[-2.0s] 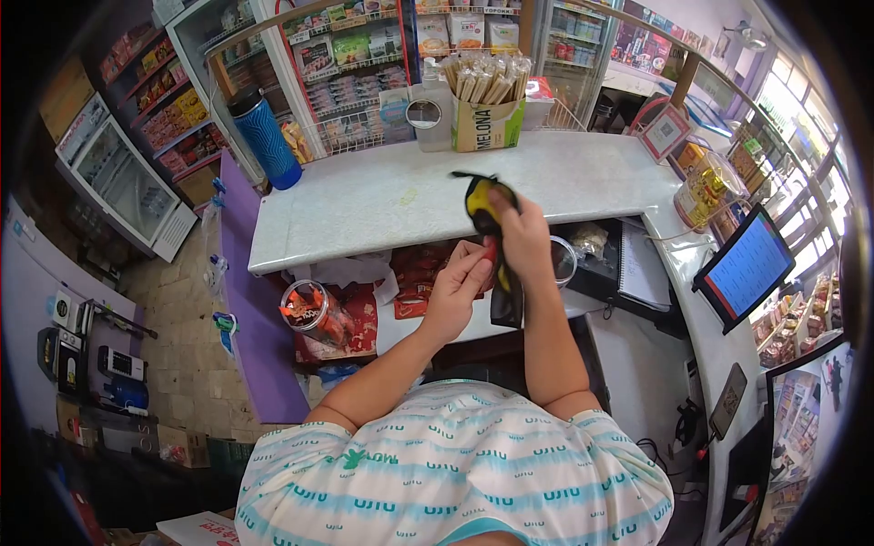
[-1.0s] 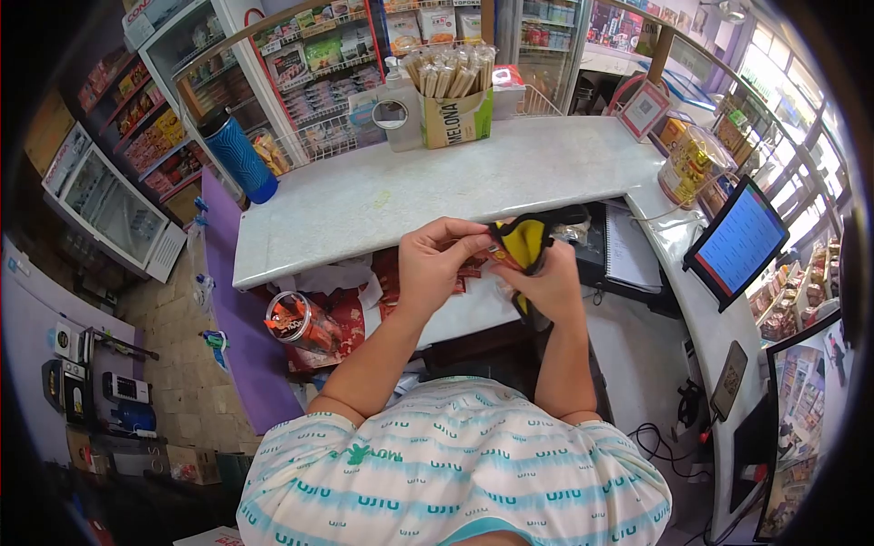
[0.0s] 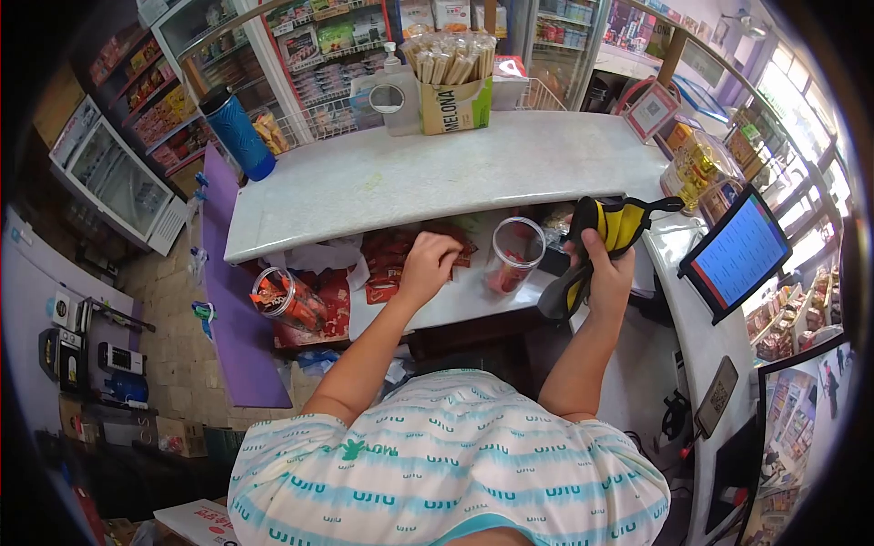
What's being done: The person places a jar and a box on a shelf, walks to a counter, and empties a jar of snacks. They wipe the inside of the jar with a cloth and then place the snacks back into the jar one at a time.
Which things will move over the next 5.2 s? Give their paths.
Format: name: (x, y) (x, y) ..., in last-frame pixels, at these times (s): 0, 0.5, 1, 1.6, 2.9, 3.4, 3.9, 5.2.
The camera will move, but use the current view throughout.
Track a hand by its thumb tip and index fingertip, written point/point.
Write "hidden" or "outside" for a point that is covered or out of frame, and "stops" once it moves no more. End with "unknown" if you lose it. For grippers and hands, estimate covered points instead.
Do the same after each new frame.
yellow and gray cloth: (605, 232) (542, 230) (506, 245) (497, 238) (436, 276) (427, 283) (396, 260) (492, 256)
red snack packet: (460, 261) (436, 277) hidden hidden hidden hidden (450, 290) hidden
red snack packet: hidden hidden (405, 266) (408, 253) (440, 279) (442, 286) (390, 268) (452, 224)
left hand: (454, 258)/(457, 248) (430, 284)/(433, 272) (454, 325)/(469, 316) (428, 266)/(421, 242) (437, 287)/(430, 275) (434, 295)/(426, 283) (405, 276)/(400, 261) (470, 215)/(484, 201)
right hand: (585, 226)/(582, 217) (518, 230)/(520, 206) (491, 237)/(491, 236) (482, 234)/(481, 236) (482, 341)/(485, 337) (466, 340)/(468, 324) (456, 300)/(452, 280) (500, 216)/(504, 221)

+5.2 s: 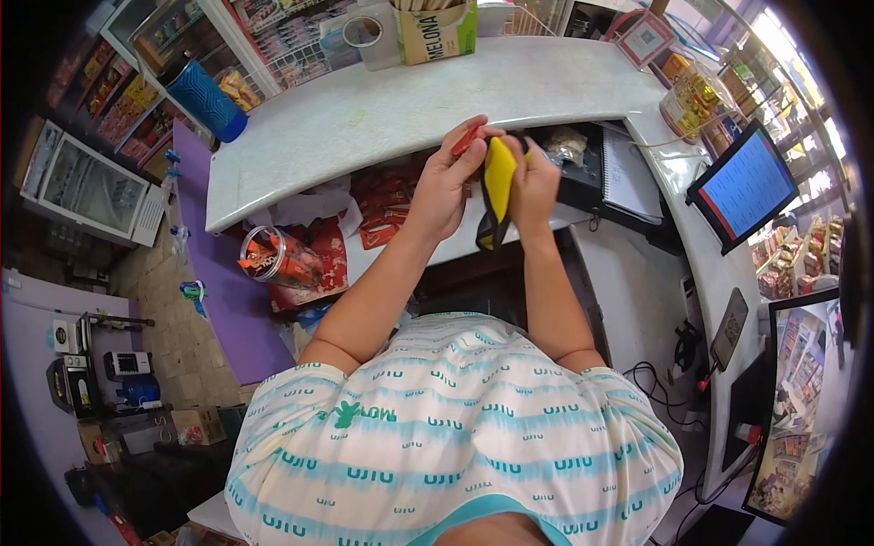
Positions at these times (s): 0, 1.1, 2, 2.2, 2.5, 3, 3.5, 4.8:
yellow and gray cloth: (498, 182) (566, 170) (431, 188) (450, 181) (529, 169) (628, 178) (581, 169) (490, 207)
red snack packet: hidden (447, 204) (411, 148) (416, 158) (484, 143) (521, 157) hidden hidden
red snack packet: hidden hidden hidden hidden hidden hidden (453, 191) (458, 145)
left hand: (473, 137)/(485, 122) (443, 212)/(449, 192) (425, 162)/(398, 139) (435, 170)/(418, 138) (476, 156)/(473, 133) (537, 165)/(525, 149) (457, 201)/(461, 182) (445, 146)/(435, 117)
right hand: (505, 137)/(508, 144) (593, 132)/(577, 129) (415, 185)/(429, 132) (438, 191)/(442, 141) (505, 162)/(522, 136) (655, 150)/(655, 146) (591, 138)/(591, 132) (465, 171)/(473, 169)

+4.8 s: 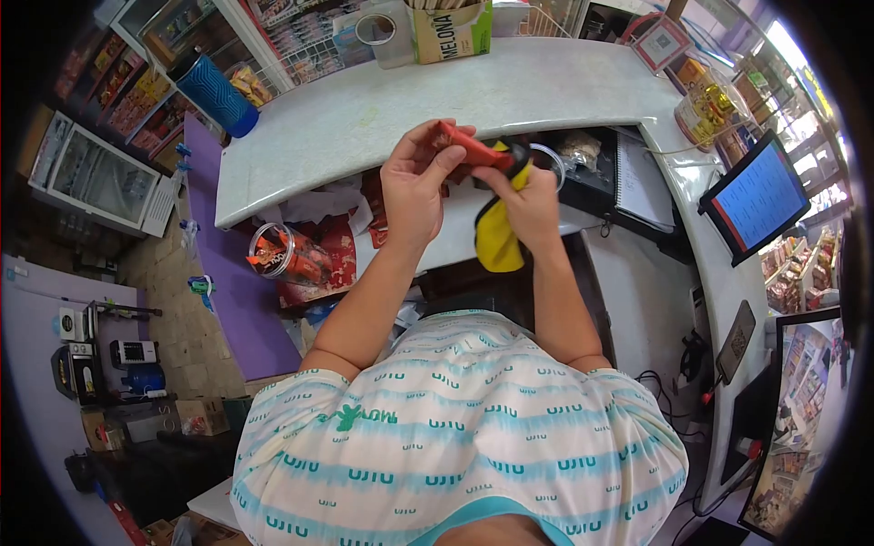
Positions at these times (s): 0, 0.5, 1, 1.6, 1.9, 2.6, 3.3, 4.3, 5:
yellow and gray cloth: (501, 212) (638, 216) (603, 201) (596, 197) (471, 164) (466, 163) (642, 198) (594, 191) (486, 181)
red snack packet: (471, 147) (537, 180) hidden hidden hidden hidden hidden hidden hidden
red snack packet: hidden hidden (475, 172) (481, 176) (450, 172) (420, 146) (539, 172) hidden hidden
left hand: (457, 149)/(447, 119) (543, 158)/(548, 130) (455, 189)/(464, 169) (477, 191)/(481, 175) (456, 168)/(472, 162) (448, 154)/(418, 114) (540, 172)/(552, 152) (465, 189)/(473, 175) (459, 187)/(454, 170)
right hand: (477, 175)/(486, 173) (672, 173)/(662, 175) (620, 161)/(613, 161) (609, 171)/(589, 161) (453, 178)/(463, 144) (433, 161)/(446, 147) (629, 172)/(642, 159) (561, 183)/(568, 152) (476, 144)/(462, 155)

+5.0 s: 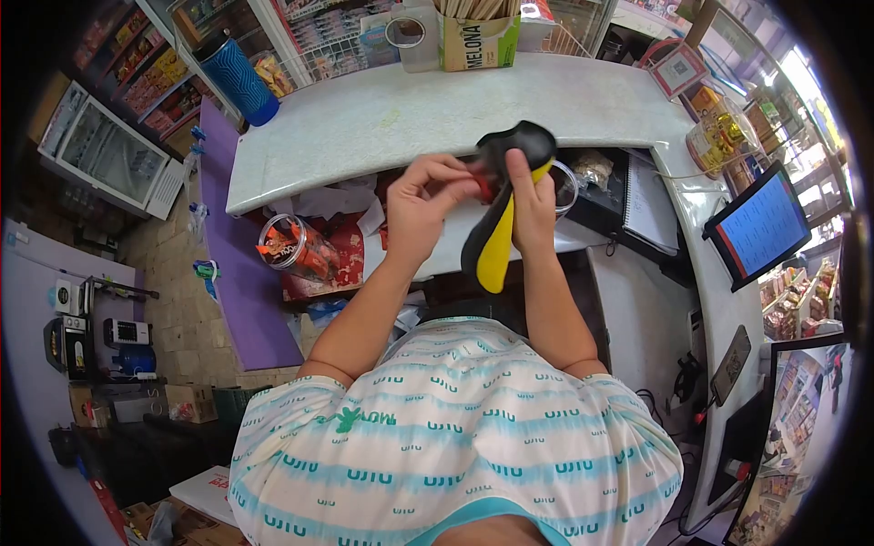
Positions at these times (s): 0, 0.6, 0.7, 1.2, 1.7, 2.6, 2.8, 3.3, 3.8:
yellow and gray cloth: (505, 191) (646, 204) (663, 222) (648, 217) (616, 203) (477, 185) (506, 172) (526, 210) (652, 231)
red snack packet: (478, 184) (548, 165) (567, 169) (553, 201) hidden hidden hidden hidden hidden
red snack packet: hidden hidden (468, 164) (468, 164) (463, 167) (462, 171) (465, 178) (480, 157) (560, 188)
left hand: (480, 194)/(477, 178) (528, 150)/(522, 147) (560, 159)/(551, 151) (551, 191)/(554, 187) (460, 170)/(469, 159) (469, 183)/(485, 173) (478, 183)/(475, 147) (476, 168)/(475, 148) (550, 181)/(567, 173)
right hand: (499, 155)/(484, 164) (679, 178)/(659, 181) (705, 197)/(690, 195) (681, 188)/(663, 187) (608, 192)/(607, 188) (464, 144)/(469, 136) (515, 115)/(490, 119) (506, 188)/(502, 157) (653, 190)/(654, 181)

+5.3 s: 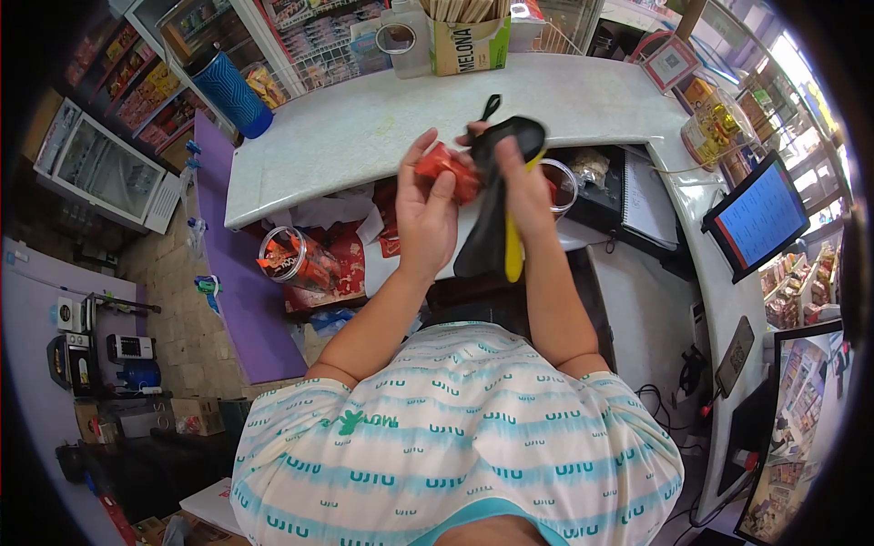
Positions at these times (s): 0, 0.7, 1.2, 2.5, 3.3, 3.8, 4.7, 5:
yellow and gray cloth: (501, 188) (643, 225) (648, 235) (438, 194) (503, 188) (667, 203) (585, 186) (525, 193)
red snack packet: (447, 171) (547, 159) (565, 189) hidden hidden hidden hidden hidden
red snack packet: hidden hidden hidden (432, 223) (467, 161) (558, 172) hidden hidden
left hand: (455, 174)/(446, 140) (532, 163)/(532, 141) (559, 182)/(562, 171) (426, 194)/(441, 187) (482, 176)/(473, 146) (564, 184)/(563, 161) (409, 252)/(410, 235) (425, 247)/(420, 224)
right hand: (489, 142)/(474, 136) (653, 173)/(660, 163) (665, 188)/(669, 175) (435, 198)/(439, 170) (490, 202)/(491, 159) (644, 188)/(661, 176) (558, 189)/(578, 158) (501, 208)/(508, 166)

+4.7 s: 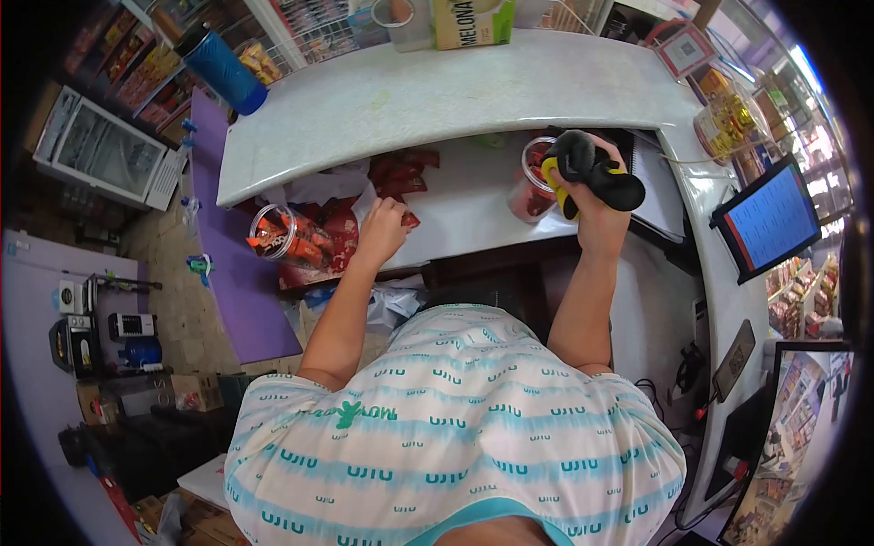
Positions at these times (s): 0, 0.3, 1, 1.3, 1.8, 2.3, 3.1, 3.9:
yellow and gray cloth: (587, 171) (522, 175) (506, 147) (469, 175) (492, 173) (673, 189) (637, 184) (549, 168)
red snack packet: (406, 220) (414, 212) (458, 179) (428, 164) (466, 172) (574, 163) hidden hidden
left hand: (404, 230)/(405, 213) (420, 225)/(415, 202) (467, 183)/(463, 152) (440, 159)/(436, 144) (482, 179)/(481, 164) (569, 166)/(572, 149) (550, 185)/(556, 187) (412, 195)/(417, 173)
right hand: (558, 172)/(581, 140) (495, 190)/(504, 145) (501, 124)/(486, 125) (452, 188)/(457, 141) (475, 159)/(492, 138) (668, 161)/(666, 161) (625, 159)/(631, 155) (517, 152)/(526, 134)

